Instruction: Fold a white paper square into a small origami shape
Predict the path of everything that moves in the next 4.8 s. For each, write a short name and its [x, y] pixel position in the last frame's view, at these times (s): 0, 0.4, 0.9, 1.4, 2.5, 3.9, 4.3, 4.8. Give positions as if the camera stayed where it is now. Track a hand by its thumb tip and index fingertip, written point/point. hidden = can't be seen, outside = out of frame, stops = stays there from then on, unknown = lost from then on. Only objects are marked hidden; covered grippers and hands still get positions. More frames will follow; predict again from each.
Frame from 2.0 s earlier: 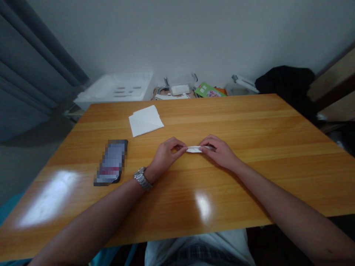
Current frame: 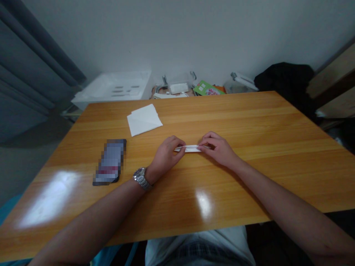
left hand: [185, 147]/[185, 148] [190, 151]/[190, 151] [184, 145]/[184, 147] [185, 147]/[185, 148] [190, 154]/[191, 151] [188, 151]/[188, 150] stops

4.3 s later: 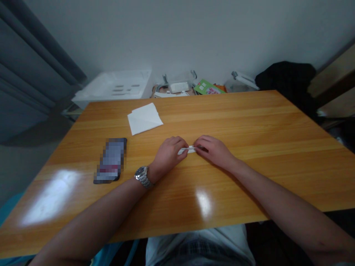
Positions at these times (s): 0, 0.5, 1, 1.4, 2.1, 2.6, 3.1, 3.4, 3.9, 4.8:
left hand: [187, 150]/[187, 149] [187, 150]/[185, 150] [188, 152]/[186, 152] [190, 157]/[190, 152] [187, 154]/[190, 150] [187, 155]/[189, 150] [188, 155]/[187, 153] [187, 155]/[187, 153] [187, 150]/[188, 147] [187, 146]/[186, 141]

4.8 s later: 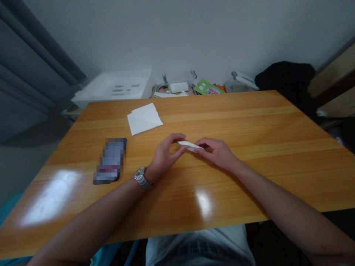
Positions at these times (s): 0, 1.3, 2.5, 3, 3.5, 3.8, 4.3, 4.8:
left hand: [187, 146]/[186, 141] [185, 147]/[185, 146] [184, 147]/[184, 146] [184, 146]/[182, 140] [192, 150]/[189, 146] [189, 148]/[187, 148] [189, 145]/[185, 144] [190, 145]/[189, 148]
right hand: [196, 151]/[194, 148] [201, 145]/[200, 145] [202, 145]/[200, 145] [202, 146]/[200, 146] [199, 148]/[198, 148] [197, 149]/[196, 149] [195, 147]/[195, 147] [193, 150]/[194, 151]

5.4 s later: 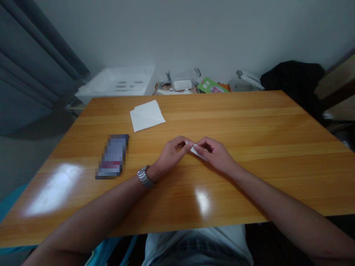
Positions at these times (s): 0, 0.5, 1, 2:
folded white origami paper: [196, 150] [194, 146] [195, 142] [195, 151]
left hand: [193, 144]/[192, 146] [189, 141]/[187, 144] [187, 141]/[186, 142] [195, 148]/[192, 149]
right hand: [195, 148]/[196, 150] [196, 147]/[197, 147] [202, 141]/[204, 143] [198, 145]/[201, 149]

